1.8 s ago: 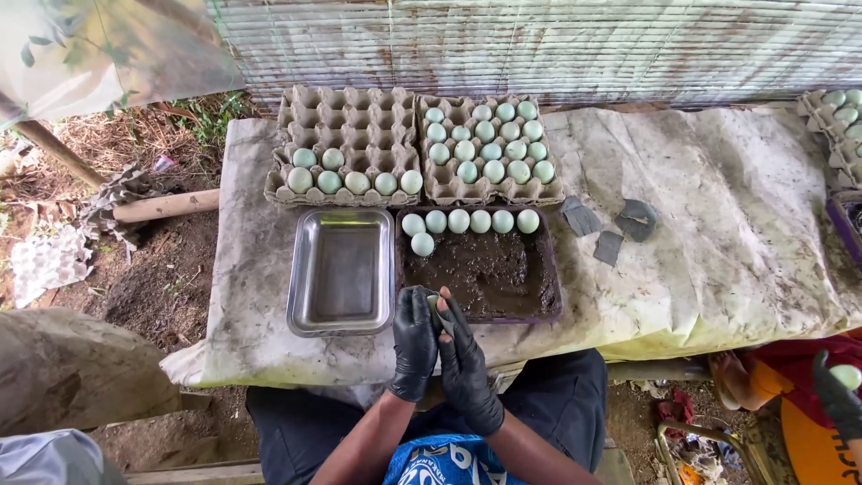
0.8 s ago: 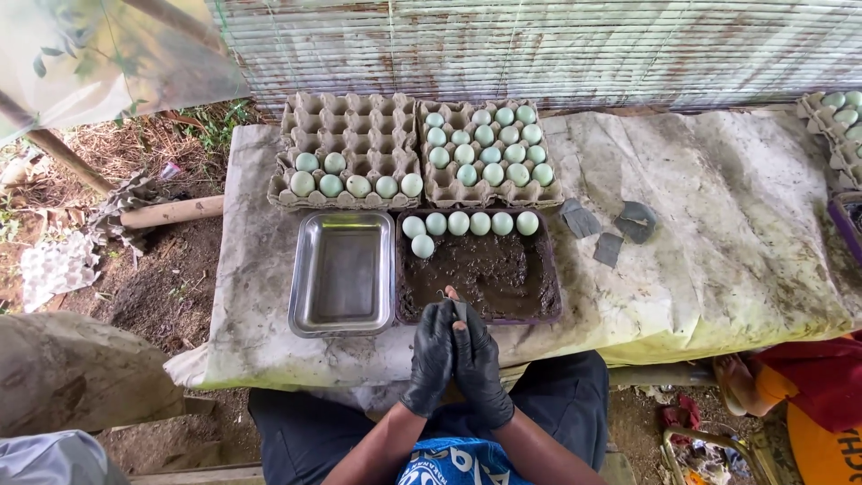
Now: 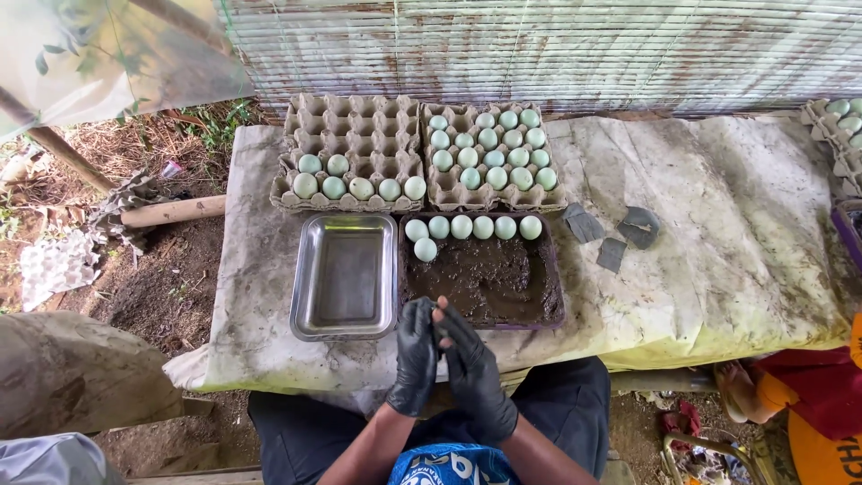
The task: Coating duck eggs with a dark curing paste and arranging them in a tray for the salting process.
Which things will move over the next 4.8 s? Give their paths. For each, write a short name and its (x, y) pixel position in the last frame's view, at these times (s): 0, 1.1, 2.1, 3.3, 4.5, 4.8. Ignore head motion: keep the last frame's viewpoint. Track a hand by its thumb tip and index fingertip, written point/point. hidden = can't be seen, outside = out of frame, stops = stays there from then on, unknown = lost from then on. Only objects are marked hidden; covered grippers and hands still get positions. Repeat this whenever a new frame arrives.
pale blue-green duck egg: hidden (448, 334) (431, 328) (441, 332) hidden hidden
gray sandpaper piece: (439, 325) (471, 316) (457, 328) (453, 315) (432, 326) (447, 327)
left hand: (425, 305)/(434, 306) (429, 312)/(446, 314) (460, 338)/(459, 317) (437, 310)/(430, 281) (415, 306)/(428, 288) (426, 314)/(426, 286)
right hand: (444, 341)/(435, 312) (473, 327)/(453, 303) (466, 332)/(448, 318) (455, 325)/(440, 305) (438, 347)/(434, 314) (455, 335)/(444, 310)

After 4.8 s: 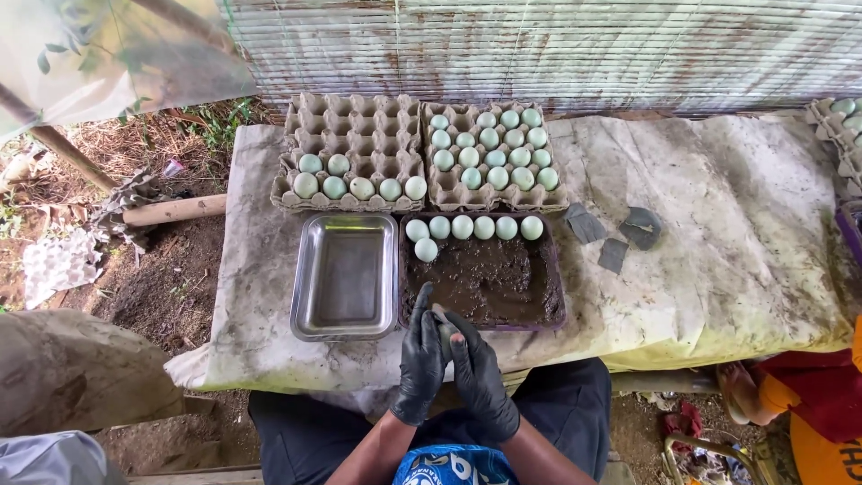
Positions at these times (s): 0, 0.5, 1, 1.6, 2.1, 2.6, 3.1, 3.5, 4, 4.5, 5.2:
pale blue-green duck egg: hidden (444, 336) (434, 326) (439, 331) (435, 329) (446, 338) (428, 320) (432, 327) (447, 339) (431, 324) (433, 323)
gray sandpaper piece: (447, 329) (461, 319) (442, 330) (444, 328) (439, 328) (450, 322) (429, 331) (443, 330) (449, 319) (436, 332) (436, 330)
left hand: (427, 316)/(426, 287) (427, 311)/(436, 291) (422, 300)/(419, 277) (422, 307)/(426, 284) (418, 306)/(418, 281) (434, 312)/(431, 283) (411, 304)/(409, 280) (414, 300)/(419, 274) (433, 312)/(437, 286) (412, 301)/(412, 277) (421, 306)/(413, 276)
right hand: (455, 337)/(445, 312) (459, 330)/(445, 308) (449, 350)/(444, 315) (450, 344)/(443, 313) (450, 347)/(441, 315) (457, 331)/(441, 306) (435, 360)/(430, 324) (451, 347)/(443, 315) (456, 332)/(444, 312) (442, 348)/(437, 314) (439, 350)/(436, 313)

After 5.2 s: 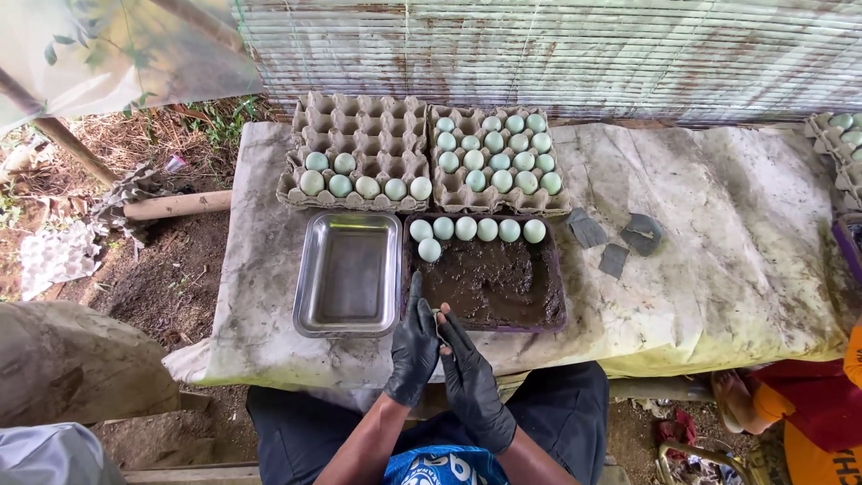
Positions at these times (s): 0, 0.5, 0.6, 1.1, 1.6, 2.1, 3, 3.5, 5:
pale blue-green duck egg: (435, 322) (448, 337) (444, 331) (433, 321) (449, 341) (431, 321) (426, 314) hidden (435, 328)
gray sandpaper piece: (439, 329) (454, 312) (455, 325) (437, 333) (450, 313) (432, 329) (461, 321) (446, 322) (447, 328)
left hand: (424, 305)/(416, 275) (434, 308)/(438, 282) (426, 305)/(429, 279) (418, 304)/(414, 278) (437, 310)/(439, 283) (416, 303)/(410, 277) (410, 286)/(437, 288) (436, 297)/(440, 309) (428, 308)/(431, 309)
right hand: (442, 348)/(439, 312) (460, 330)/(449, 308) (459, 343)/(453, 312) (440, 355)/(435, 321) (457, 330)/(449, 310) (437, 350)/(431, 317) (471, 340)/(458, 326) (450, 339)/(451, 305) (447, 340)/(443, 308)

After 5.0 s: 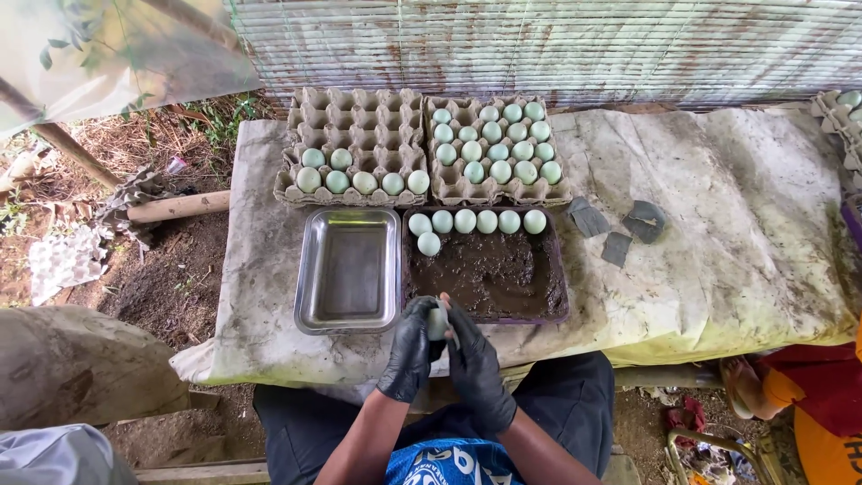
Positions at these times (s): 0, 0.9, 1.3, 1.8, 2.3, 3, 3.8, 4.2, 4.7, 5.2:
pale blue-green duck egg: (436, 322) (431, 312) (433, 308) (441, 313) (443, 310) (432, 311) (433, 310) (439, 309) (447, 308) (437, 306)
gray sandpaper piece: (447, 322) (444, 326) (438, 328) (447, 314) (450, 308) (436, 322) (435, 321) (456, 291) (454, 308) (439, 318)
left hand: (429, 302)/(432, 304) (416, 292)/(424, 282) (418, 294)/(425, 276) (432, 291)/(440, 298) (435, 291)/(442, 298) (417, 294)/(433, 297) (417, 299)/(431, 300) (456, 303)/(458, 309) (438, 291)/(427, 267) (426, 290)/(427, 274)
right hand: (448, 334)/(443, 303) (445, 341)/(443, 310) (439, 350)/(435, 314) (450, 331)/(451, 295) (450, 327)/(453, 291) (442, 344)/(439, 309) (440, 342)/(432, 309) (468, 311)/(458, 297) (457, 324)/(453, 294) (445, 338)/(440, 304)

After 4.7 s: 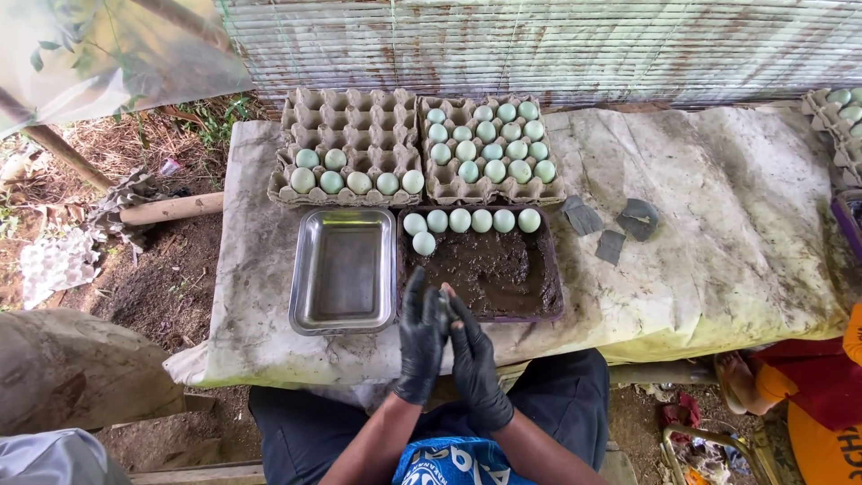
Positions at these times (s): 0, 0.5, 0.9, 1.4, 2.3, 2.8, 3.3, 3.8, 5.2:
pale blue-green duck egg: (443, 309) (433, 307) (439, 318) (434, 312) (443, 312) (439, 314) (443, 329) hidden (408, 282)
gray sandpaper piece: (450, 309) (435, 319) (450, 315) (447, 315) (449, 311) (445, 316) (439, 320) hidden (576, 298)
left hand: (434, 292)/(423, 268) (422, 291)/(424, 275) (425, 291)/(432, 275) (433, 293)/(428, 279) (438, 291)/(442, 290) (428, 291)/(433, 301) (428, 301)/(440, 297) (428, 302)/(441, 298) (421, 278)/(411, 263)
right hand: (453, 325)/(449, 294) (441, 339)/(436, 304) (453, 335)/(452, 301) (449, 331)/(448, 302) (451, 323)/(453, 291) (448, 336)/(450, 302) (442, 337)/(439, 304) (447, 338)/(440, 301) (589, 312)/(588, 299)

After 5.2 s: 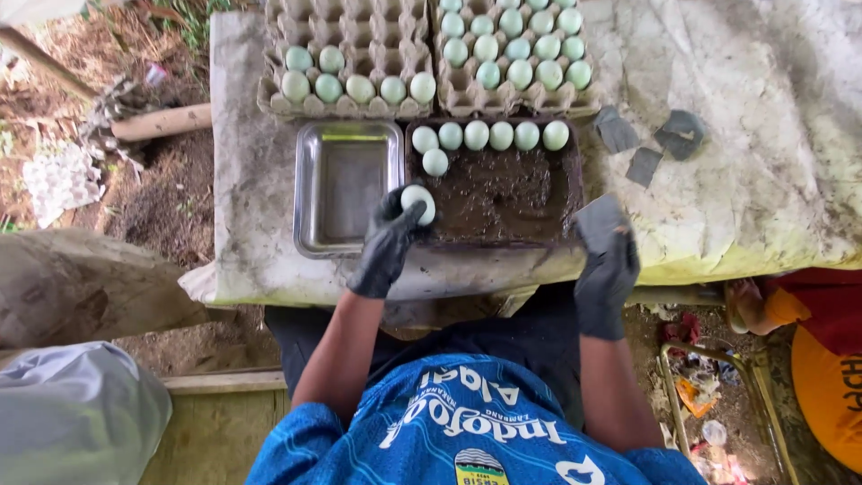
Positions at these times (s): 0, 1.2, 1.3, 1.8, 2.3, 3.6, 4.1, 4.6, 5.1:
pale blue-green duck egg: (418, 205) (466, 158) (465, 157) (460, 158) stops
gray sandpaper piece: (599, 222) (627, 209) stops
pale greenish-white duck egg: (423, 88) (423, 88) (423, 88) (423, 88) (423, 88) (428, 81) (425, 114) (439, 133) (420, 185)
left hand: (431, 200)/(420, 183) (464, 174)/(471, 147) (464, 172)/(471, 146) (460, 170)/(465, 145) (461, 169)/(466, 147) (438, 96)/(424, 58) (405, 109)/(434, 110) (436, 145)/(431, 116) (409, 174)/(433, 166)
right hand: (612, 237)/(613, 223) (632, 211)/(639, 203) stops

